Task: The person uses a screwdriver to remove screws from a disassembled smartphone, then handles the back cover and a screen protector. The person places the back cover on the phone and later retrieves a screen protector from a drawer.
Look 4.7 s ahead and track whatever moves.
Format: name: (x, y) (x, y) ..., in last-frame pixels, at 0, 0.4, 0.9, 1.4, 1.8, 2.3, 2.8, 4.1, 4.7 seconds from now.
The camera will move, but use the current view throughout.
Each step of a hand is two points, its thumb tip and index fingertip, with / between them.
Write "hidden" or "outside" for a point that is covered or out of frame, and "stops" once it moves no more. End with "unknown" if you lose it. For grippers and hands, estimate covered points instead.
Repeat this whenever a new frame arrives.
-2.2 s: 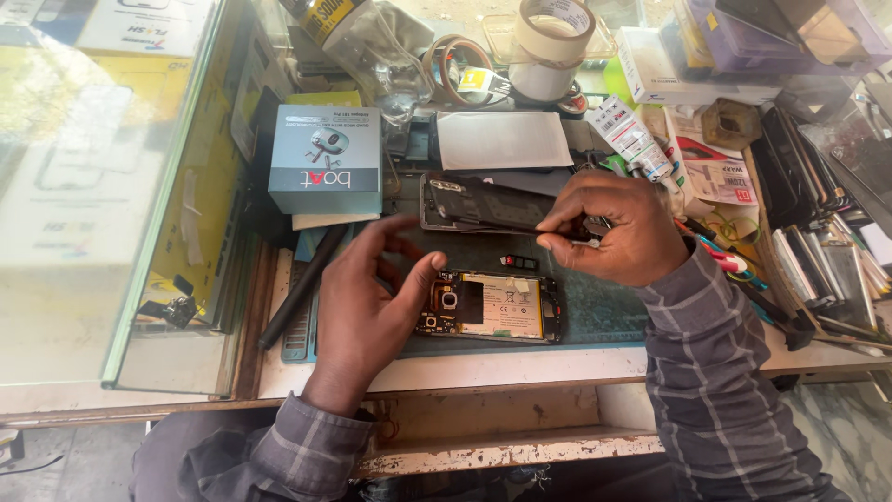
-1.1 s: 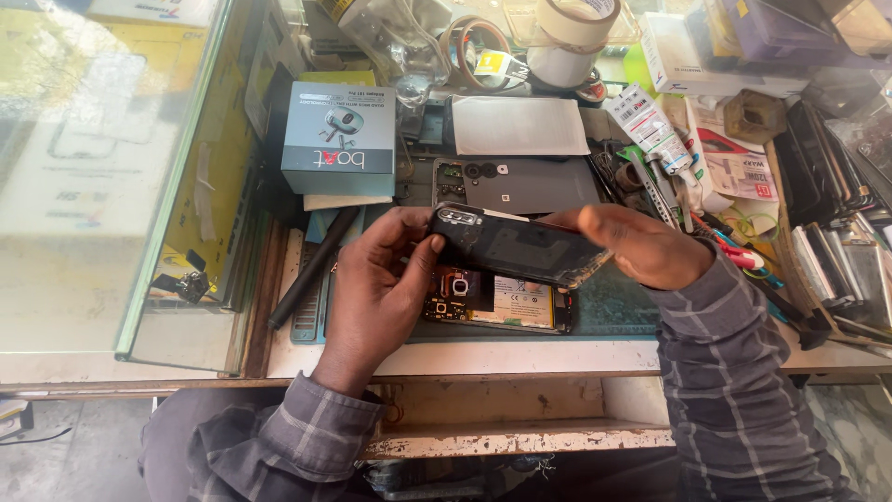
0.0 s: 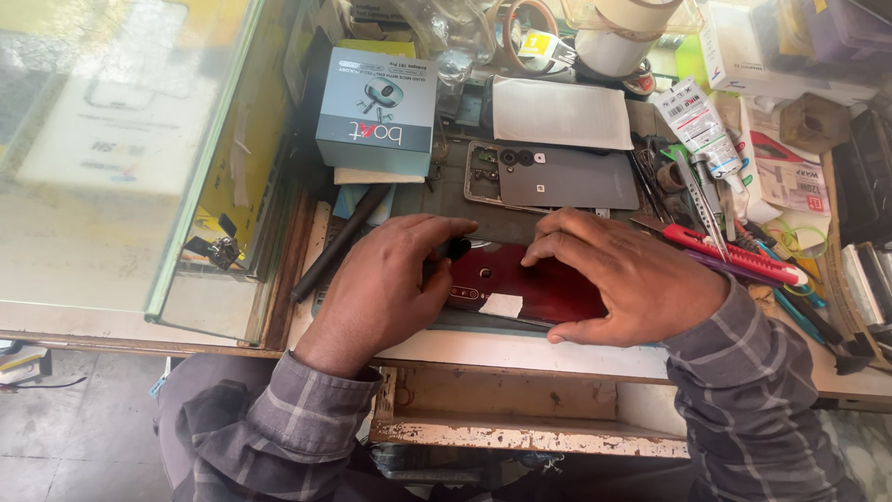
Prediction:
red-black phone back cover: (519, 286) (523, 283) (528, 278) (537, 261) (557, 213) (541, 215) (537, 219) (524, 235) (524, 237)
black smartphone: (516, 297) (520, 294) (525, 287) (538, 267) (554, 225) (538, 224) (535, 227) (524, 240) (525, 241)
left hand: (438, 266)/(466, 225) (472, 297)/(485, 222) (486, 320)/(504, 222) (498, 310)/(498, 187) (562, 279)/(502, 168) (544, 254)/(510, 177) (544, 253)/(521, 190) (541, 254)/(491, 174) (448, 222)/(489, 177)
right hand: (559, 340)/(535, 259) (562, 331)/(536, 263) (564, 321)/(547, 261) (566, 316)/(570, 250) (592, 280)/(602, 215) (582, 275)/(562, 208) (570, 281)/(547, 214) (550, 300)/(532, 230) (547, 298)/(530, 227)

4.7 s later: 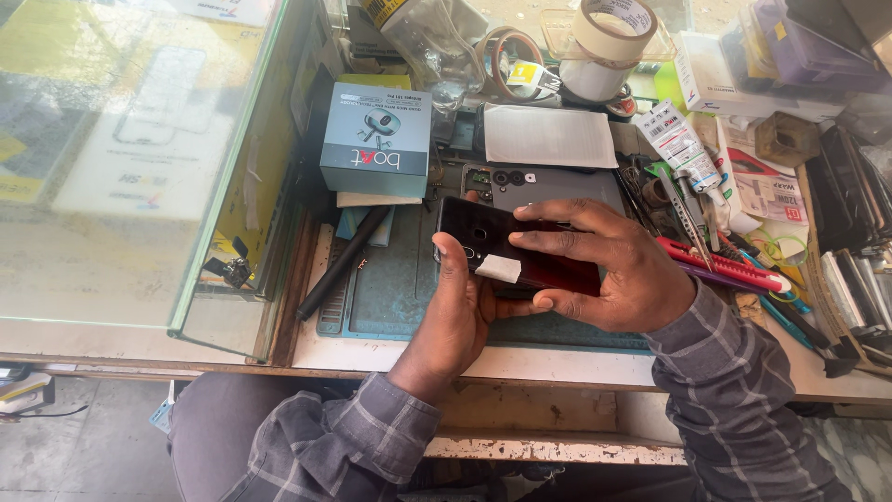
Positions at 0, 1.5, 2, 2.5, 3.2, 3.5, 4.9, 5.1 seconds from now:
red-black phone back cover: (513, 251) (486, 238) (505, 236) (513, 290) (509, 304) (511, 309) hidden hidden
black smartphone: (513, 255) (486, 241) (506, 239) (516, 284) (513, 295) (515, 305) (517, 260) (499, 264)
left hand: (440, 240)/(478, 197) (443, 226)/(453, 176) (465, 235)/(474, 188) (469, 259)/(470, 249) (495, 277)/(495, 272) (504, 284)/(494, 287) (484, 294)/(471, 246) (475, 263)/(462, 214)
right hand: (537, 308)/(517, 241) (558, 283)/(555, 297) (539, 288)/(527, 266) (559, 319)/(616, 298) (547, 331)/(594, 327) (546, 355)/(588, 333) (564, 254)/(531, 211) (550, 266)/(534, 225)

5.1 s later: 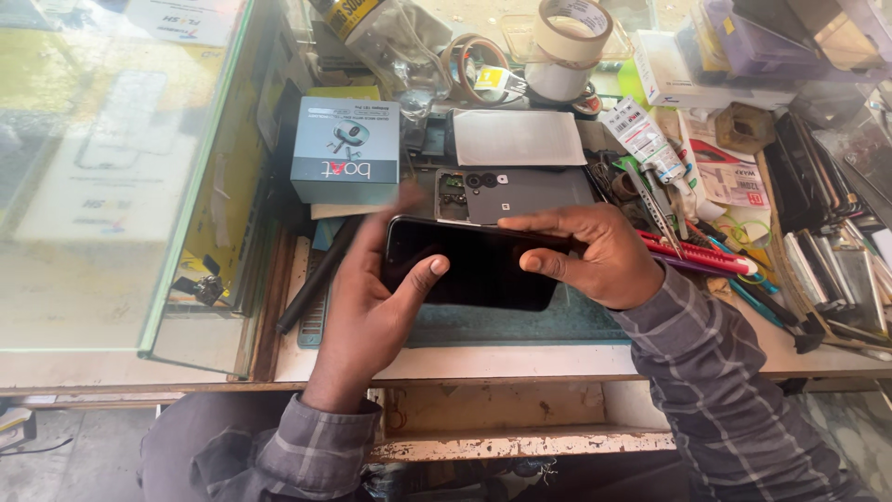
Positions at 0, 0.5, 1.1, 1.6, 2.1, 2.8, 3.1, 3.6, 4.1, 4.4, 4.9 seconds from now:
black smartphone: (474, 265) (485, 262) (453, 308) (473, 311) (482, 316) stops
black SIM tray: (530, 259) (530, 259) (530, 259) (529, 252) hidden hidden hidden (548, 178) (517, 189) (507, 198) (506, 201)
red and white SIM card: (518, 255) (518, 255) (518, 255) (518, 255) hidden hidden hidden (499, 200) (482, 195) (482, 201) (482, 204)
left hand: (450, 265)/(435, 218) (455, 278)/(450, 252) (413, 261)/(418, 248) (451, 261)/(433, 238) (466, 265)/(447, 238) (524, 248)/(518, 256) (522, 244)/(514, 243) (496, 206)/(493, 197) (479, 201)/(484, 196) (481, 205)/(483, 204) (479, 208)/(481, 206)
right hand: (527, 264)/(509, 224) (532, 270)/(524, 235) (540, 245)/(531, 234) (526, 265)/(525, 248) (523, 263)/(528, 251) (557, 206)/(559, 197) (560, 188)/(555, 189) (547, 189)/(528, 174) (529, 198)/(512, 190) (523, 205)/(506, 194) (522, 206)/(508, 198)

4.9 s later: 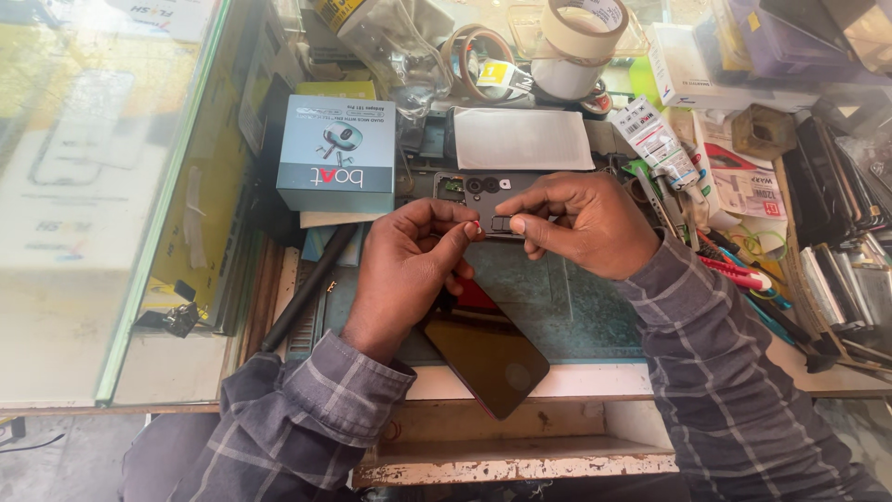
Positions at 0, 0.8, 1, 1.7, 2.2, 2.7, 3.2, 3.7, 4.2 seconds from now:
black smartphone: (478, 343) (478, 343) (478, 343) (478, 343) (478, 343) (478, 343) (478, 343) (492, 326) (494, 316)
black SIM tray: (502, 224) (498, 226) (496, 231) (499, 237) (488, 244) (487, 241) (502, 225) (507, 222) (513, 226)
red and white SIM card: (475, 226) (476, 226) (480, 229) (490, 240) (493, 234) (496, 229) (499, 224) (505, 220) hidden
left hand: (472, 227)/(475, 223) (474, 230)/(476, 221) (474, 230)/(480, 220) (484, 242)/(486, 235) (481, 252)/(483, 245) (481, 244)/(486, 232) (478, 350)/(410, 250) (489, 295)/(467, 255) (480, 294)/(466, 265)
right hand: (519, 224)/(504, 213) (522, 225)/(503, 209) (520, 228)/(502, 213) (512, 236)/(497, 226) (501, 247)/(493, 234) (499, 243)/(495, 233) (512, 231)/(506, 225) (514, 226)/(511, 215) (526, 232)/(519, 221)

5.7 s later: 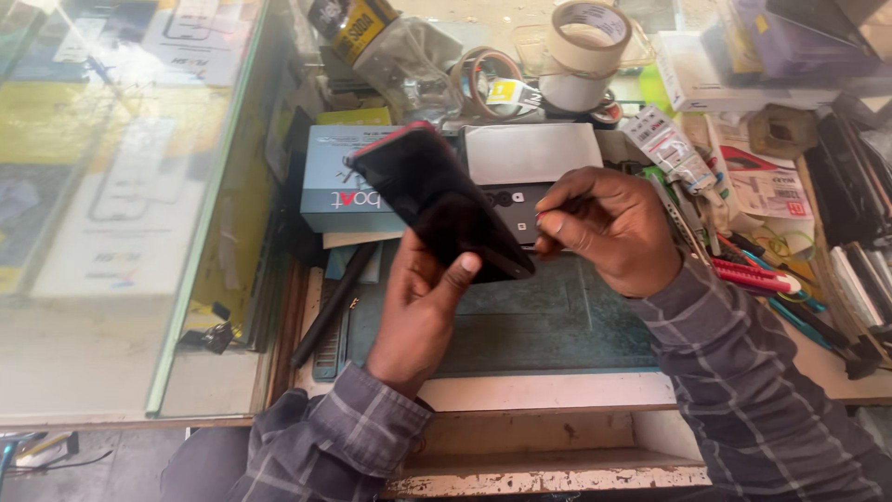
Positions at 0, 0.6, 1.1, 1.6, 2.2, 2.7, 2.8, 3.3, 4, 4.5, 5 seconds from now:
black smartphone: (440, 201) (437, 198) (437, 191) (420, 189) (419, 190) (431, 189) (438, 190) (508, 283) (534, 301) (524, 303) (532, 304)
black SIM tray: (538, 223) (523, 241) (527, 224) (513, 212) (511, 231) (512, 247) hidden hidden hidden hidden hidden
left hand: (475, 258)/(461, 205) (471, 250)/(457, 206) (475, 247)/(455, 213) (461, 240)/(436, 204) (458, 241)/(434, 202) (466, 245)/(440, 198) (470, 244)/(446, 193) (495, 292)/(494, 265) (481, 260)/(465, 295) (482, 267)/(470, 279) (475, 258)/(461, 277)
right hand: (554, 223)/(548, 212) (534, 247)/(530, 234) (531, 240)/(537, 210) (538, 223)/(527, 210) (526, 250)/(516, 227) (525, 260)/(520, 243) (526, 266)/(524, 248) (516, 304)/(487, 231) (538, 353)/(510, 258) (526, 357)/(502, 259) (529, 271)/(516, 213)

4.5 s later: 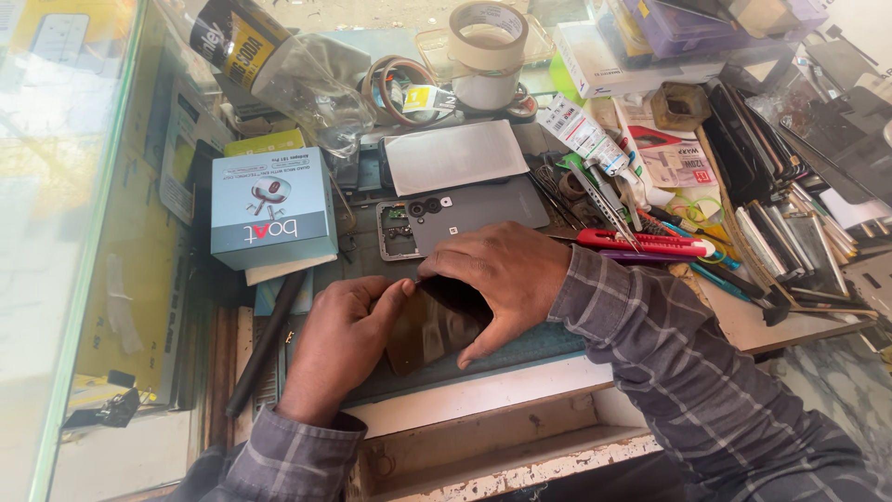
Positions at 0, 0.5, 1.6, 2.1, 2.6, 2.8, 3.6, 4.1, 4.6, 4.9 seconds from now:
white translucent sleeve: (456, 156) (456, 156) (461, 135) (439, 168) (398, 196) (402, 203) (355, 209) (446, 281) stops
black-backed screen protector: hidden hidden (460, 135) (438, 168) (398, 199) (402, 204) (458, 191) (487, 231) (486, 204) (478, 201)
left hand: (409, 282)/(402, 294) (402, 273)/(394, 293) (410, 284)/(402, 296) (400, 264)/(378, 228) (319, 234)/(336, 240) (317, 232)/(336, 253) (254, 231)/(275, 225) (377, 273)/(433, 278) (419, 295)/(420, 281) (422, 293)/(418, 280)
right hand: (466, 365)/(429, 270) (457, 277)/(435, 222) (516, 124)/(521, 117) (494, 158)/(491, 151) (498, 178)/(476, 173) (485, 191)/(470, 178) (516, 167)/(512, 160) (534, 186)/(532, 176) (543, 161)/(496, 137) (511, 187)/(493, 158)

